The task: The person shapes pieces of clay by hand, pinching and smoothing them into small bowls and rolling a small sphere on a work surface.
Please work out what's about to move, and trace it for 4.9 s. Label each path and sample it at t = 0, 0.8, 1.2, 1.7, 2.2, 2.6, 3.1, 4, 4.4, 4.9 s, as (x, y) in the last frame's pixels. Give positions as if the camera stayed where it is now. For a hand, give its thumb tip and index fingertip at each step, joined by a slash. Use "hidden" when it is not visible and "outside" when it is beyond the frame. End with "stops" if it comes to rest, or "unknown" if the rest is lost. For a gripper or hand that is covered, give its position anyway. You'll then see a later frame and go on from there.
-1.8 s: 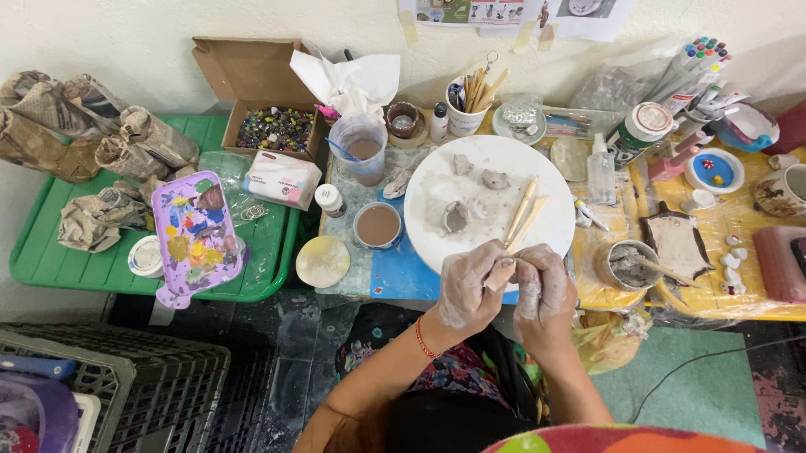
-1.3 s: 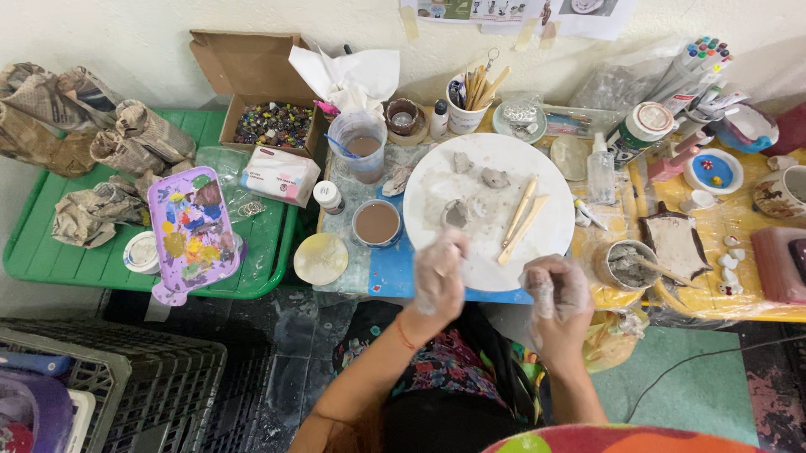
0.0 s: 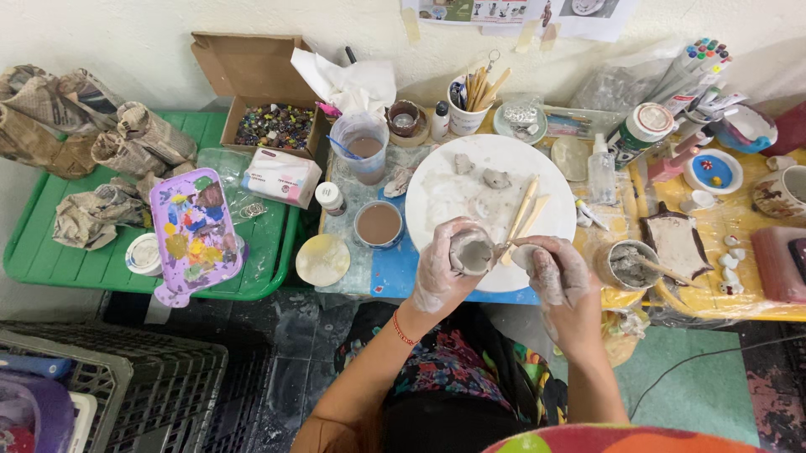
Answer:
small gray clay bowl: (472, 253) (485, 261) (488, 260) (488, 262) (488, 266) (489, 267) (489, 263) (493, 260) (502, 264) (500, 267)
flat gray clay piece: (525, 257) (499, 256) hidden hidden hidden hidden hidden hidden hidden hidden
left hand: (497, 259)/(468, 222) (505, 271)/(486, 233) (508, 270)/(485, 233) (515, 268)/(485, 256) (515, 271)/(485, 267) (518, 277)/(484, 262) (515, 270)/(486, 251) (519, 276)/(482, 234) (524, 290)/(496, 243) (500, 280)/(491, 249)
right hand: (535, 253)/(527, 245) (509, 256)/(523, 247) (508, 254)/(527, 239) (500, 265)/(513, 241) (506, 268)/(509, 247) (509, 267)/(511, 244) (506, 258)/(506, 237) (529, 255)/(526, 233) (519, 254)/(524, 254) (518, 276)/(524, 275)

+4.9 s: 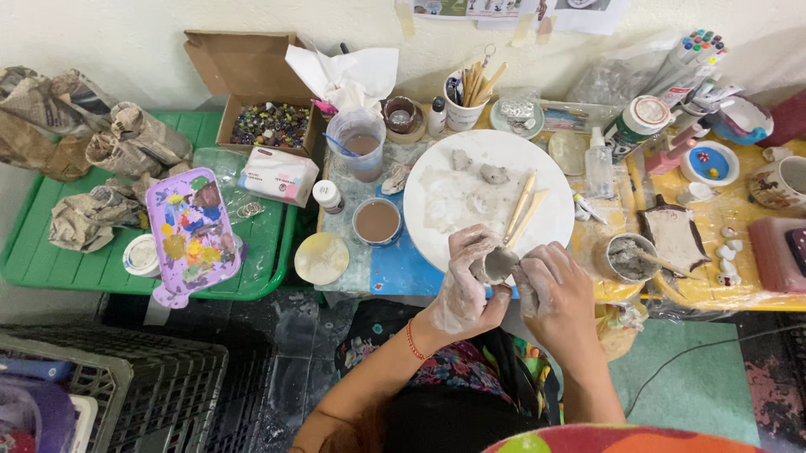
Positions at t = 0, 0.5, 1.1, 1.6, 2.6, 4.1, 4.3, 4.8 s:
small gray clay bowl: (497, 264) (497, 266) (485, 270) (495, 270) (508, 279) (498, 259) (481, 255) (502, 251)
left hand: (498, 278)/(488, 247) (494, 278)/(486, 249) (507, 272)/(480, 237) (485, 272)/(458, 240) (501, 269)/(513, 263) (419, 240)/(444, 214) (428, 250)/(440, 222) (418, 238)/(434, 223)
right hand: (515, 273)/(521, 272) (513, 267)/(524, 269) (510, 276)/(527, 271) (509, 278)/(509, 247) (525, 282)/(507, 247) (486, 278)/(501, 228) (469, 281)/(505, 224) (476, 262)/(506, 234)

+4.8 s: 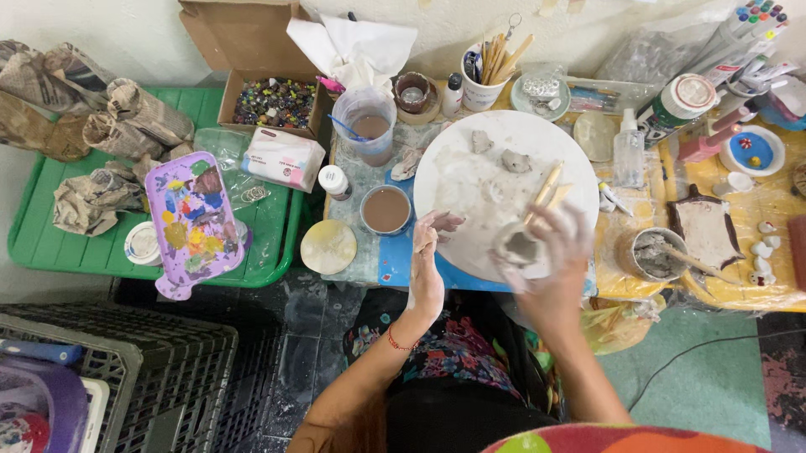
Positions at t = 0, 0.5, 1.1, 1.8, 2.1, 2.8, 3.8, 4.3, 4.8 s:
small gray clay bowl: (519, 247) (467, 246) (529, 253) (472, 246) (464, 240) (474, 244) (490, 247) (488, 250) (481, 252)
left hand: (428, 231)/(446, 213) (421, 236)/(432, 217) (408, 239)/(423, 211) (451, 239)/(449, 208) (456, 230)/(454, 204) (468, 233)/(459, 201) (478, 240)/(476, 231) (479, 248)/(478, 232) (470, 247)/(479, 234)
right hand: (491, 258)/(525, 229) (466, 282)/(511, 221) (486, 268)/(528, 237) (458, 265)/(470, 221) (452, 262)/(466, 215) (467, 260)/(486, 217) (496, 234)/(500, 230) (495, 244)/(500, 237) (504, 243)/(510, 220)

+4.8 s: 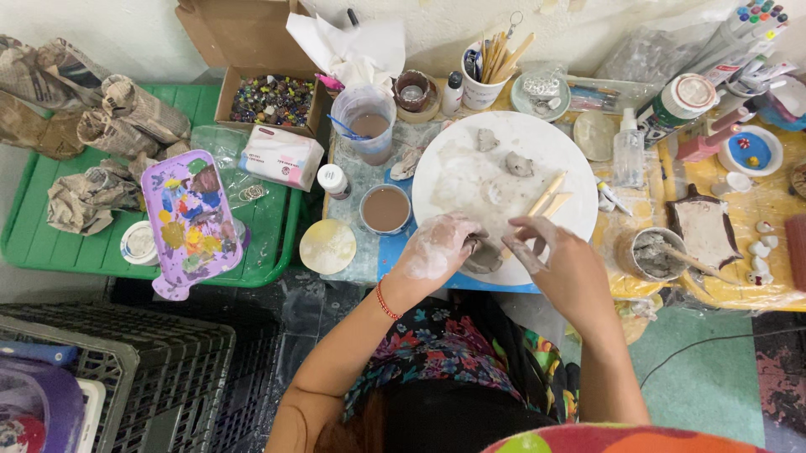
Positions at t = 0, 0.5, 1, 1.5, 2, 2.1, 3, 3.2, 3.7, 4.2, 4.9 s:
small gray clay lump: (486, 140) (486, 140) (486, 140) (486, 140) (486, 140) (486, 140) (486, 140) (486, 140) (486, 140) (486, 140) (484, 202)
left hand: (471, 249)/(480, 236) (475, 242)/(480, 223) (471, 249)/(476, 232) (466, 246)/(469, 231) (472, 254)/(475, 231) (469, 263)/(478, 230) (462, 272)/(482, 231) (459, 269)/(482, 228) (472, 266)/(480, 219) (489, 271)/(492, 208) (476, 212)/(471, 197)
right hand: (506, 246)/(512, 222) (503, 245)/(509, 227) (495, 254)/(502, 238) (491, 253)/(494, 239) (514, 257)/(520, 233) (511, 276)/(511, 246) (508, 277)/(511, 247) (488, 279)/(504, 241) (483, 273)/(505, 236) (510, 189)/(518, 164) (492, 208)/(490, 182)

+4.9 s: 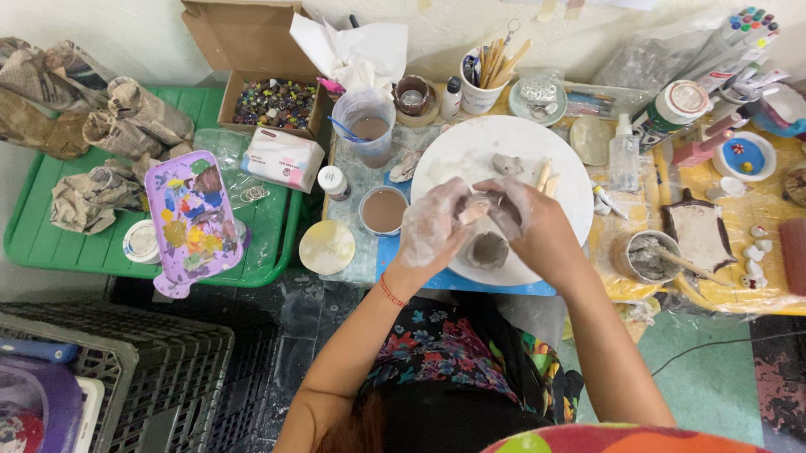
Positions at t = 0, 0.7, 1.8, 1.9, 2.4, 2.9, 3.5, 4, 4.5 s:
small gray clay lump: (479, 204) (476, 207) hidden hidden hidden hidden (392, 265) hidden hidden
left hand: (472, 215)/(468, 201) (462, 203)/(476, 212) (457, 207)/(496, 178) (442, 207)/(489, 161) (392, 302)/(399, 203) (396, 276)/(422, 181) (369, 206)/(418, 168) (262, 231)/(278, 184) (274, 212)/(300, 166)
right hand: (488, 212)/(487, 187) (524, 222)/(519, 209) (450, 240)/(482, 159) (419, 261)/(451, 169) (393, 298)/(422, 207) (395, 261)/(420, 174) (443, 270)/(433, 235) (368, 214)/(374, 205) (364, 231)/(369, 217)

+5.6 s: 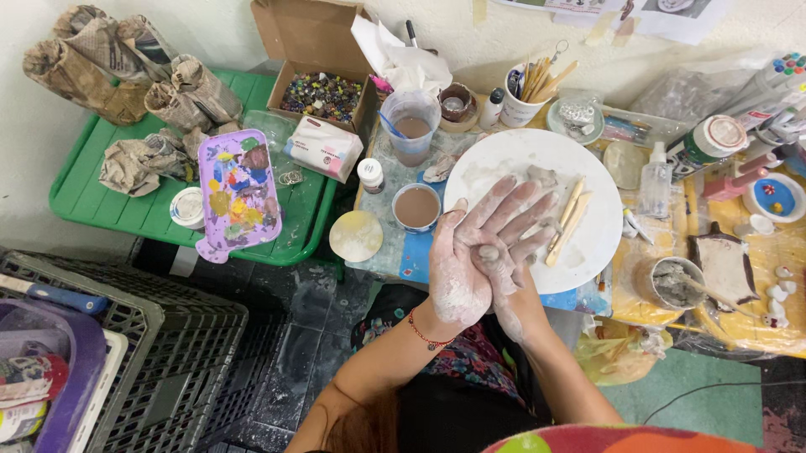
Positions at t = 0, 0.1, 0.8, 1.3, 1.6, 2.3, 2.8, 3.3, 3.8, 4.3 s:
small gray clay lump: (489, 253) (485, 259) (484, 258) (490, 269) (494, 268) (509, 275) (518, 279) stops
left hand: (460, 206)/(514, 183) (457, 206)/(506, 186) (460, 206)/(498, 182) (461, 214)/(509, 191) (447, 211)/(506, 183) (474, 211)/(530, 194) (485, 213)/(543, 188) (479, 220)/(541, 205) (482, 218)/(543, 215) (464, 231)/(541, 228)
right hand: (483, 254)/(474, 234) (483, 260)/(475, 239) (507, 264)/(496, 244) (489, 270)/(480, 253) (495, 272)/(487, 263) (526, 278)/(503, 248) (523, 279)/(513, 245) (521, 289)/(517, 270) (521, 302)/(516, 284) (517, 291)/(516, 269)

